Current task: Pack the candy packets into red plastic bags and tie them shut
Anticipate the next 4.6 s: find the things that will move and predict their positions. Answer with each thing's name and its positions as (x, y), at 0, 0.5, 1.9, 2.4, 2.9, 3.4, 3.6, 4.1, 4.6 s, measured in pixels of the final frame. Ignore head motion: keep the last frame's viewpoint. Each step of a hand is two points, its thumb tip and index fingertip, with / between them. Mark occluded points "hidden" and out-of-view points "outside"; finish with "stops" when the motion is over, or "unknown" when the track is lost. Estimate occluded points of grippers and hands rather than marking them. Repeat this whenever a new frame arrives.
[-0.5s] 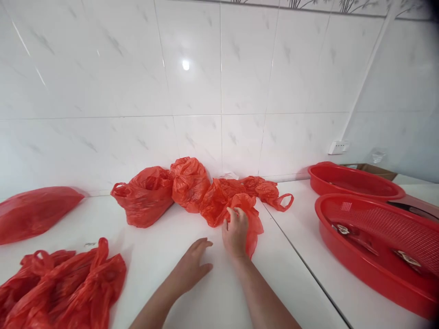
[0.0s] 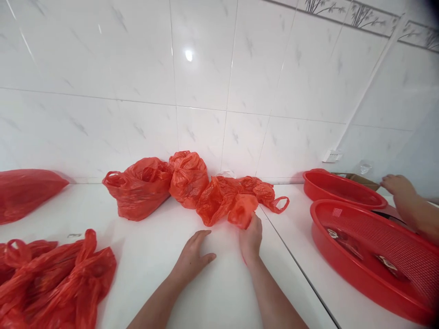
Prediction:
red plastic bag: (229, 217) (206, 218) (199, 229) (215, 224) (211, 220) (215, 222) (212, 220) (221, 232) (212, 242)
left hand: (211, 255)/(211, 233) (190, 230)/(193, 231) (173, 223)/(171, 222) (179, 231)/(176, 232) (175, 224)/(178, 219) (169, 224)/(173, 220) (171, 224)/(172, 231) (191, 235)/(193, 232) (178, 226)/(187, 227)

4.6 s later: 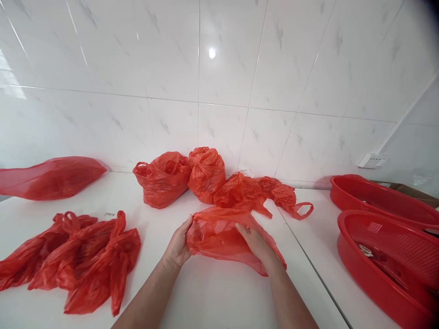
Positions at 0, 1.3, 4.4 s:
red and gold candy packets: outside outside (288, 232)
left hand: (195, 217)/(204, 219) (210, 225)/(214, 224) (206, 222)/(212, 222)
right hand: (241, 230)/(239, 231) (238, 229)/(237, 222) (291, 237)/(297, 237)

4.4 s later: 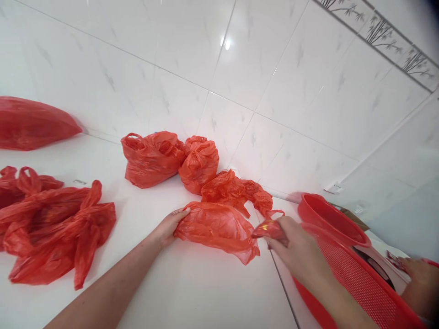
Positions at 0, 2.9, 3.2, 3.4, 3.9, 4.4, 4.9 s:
red plastic bag: (216, 228) (214, 229) (214, 229) (214, 230) (205, 230) (213, 233) (220, 222)
red and gold candy packets: (269, 230) (229, 234) (229, 234) (229, 234) (229, 234) (229, 234) hidden
red and gold candy packets: hidden hidden (300, 216) (252, 214) (211, 218) (212, 228) hidden
left hand: (192, 210)/(197, 211) (193, 211)/(197, 214) (194, 211)/(197, 215) (193, 211)/(197, 215) (193, 211)/(197, 216) (193, 212)/(198, 215) (191, 208)/(194, 201)

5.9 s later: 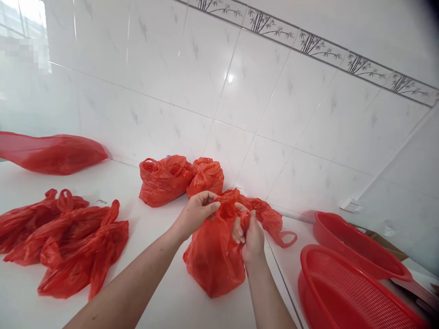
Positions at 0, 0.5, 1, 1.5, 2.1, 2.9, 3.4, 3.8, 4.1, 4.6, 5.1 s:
red plastic bag: (216, 254) (219, 258) (218, 261) (218, 264) (222, 258) (211, 249) (194, 237) (149, 247) (140, 248) (139, 232) (135, 240)
red plastic bag: (233, 200) (233, 200) (233, 200) (233, 200) (233, 200) (233, 200) (233, 200) (233, 200) (231, 213) (231, 214) (227, 225)
left hand: (221, 203)/(220, 204) (227, 215)/(228, 208) (211, 229)/(213, 232) (213, 234)/(213, 236) (208, 229)/(209, 232) (212, 248)/(218, 230) (186, 228)/(188, 228) (144, 253)/(151, 222) (131, 259)/(141, 240) (161, 236)/(167, 222) (218, 244)/(214, 221)
right hand: (253, 210)/(238, 207) (224, 217)/(227, 234) (231, 221)/(214, 226) (223, 235)/(220, 231) (239, 229)/(236, 227) (220, 236)/(218, 242) (224, 233)/(222, 236) (222, 234)/(220, 236) (228, 231)/(226, 227) (227, 232)/(223, 232) (228, 228)/(220, 229)

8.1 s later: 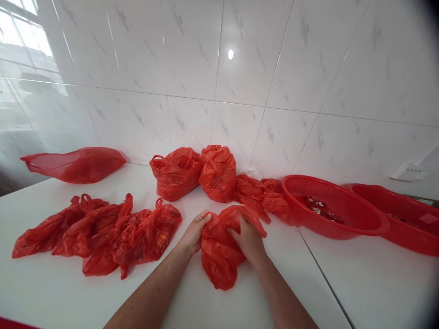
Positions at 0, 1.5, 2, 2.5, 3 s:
red plastic bag: (225, 245) (230, 226) (240, 240) (239, 239) (244, 241)
left hand: (212, 215)/(210, 220) (214, 232)/(212, 230) (218, 234)/(222, 224) (221, 225)/(223, 219) (231, 246)/(231, 250)
right hand: (232, 226)/(236, 211) (243, 221)/(249, 208) (235, 223)/(235, 219) (237, 229)/(238, 223) (243, 225)/(245, 223)

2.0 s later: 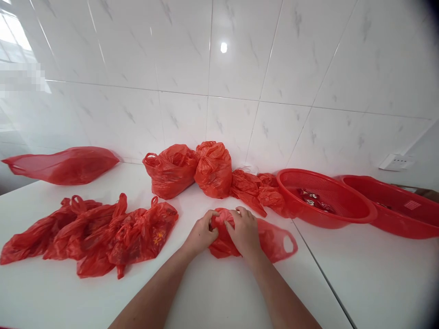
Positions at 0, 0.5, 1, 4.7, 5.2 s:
red plastic bag: (237, 235) (235, 234) (241, 236) (232, 227) (232, 228)
left hand: (214, 230)/(218, 220) (217, 221)/(218, 215) (227, 241)/(227, 245) (207, 217)/(208, 215) (208, 218)/(209, 215)
right hand: (231, 219)/(231, 215) (233, 225)/(235, 218) (239, 220)/(242, 218) unknown

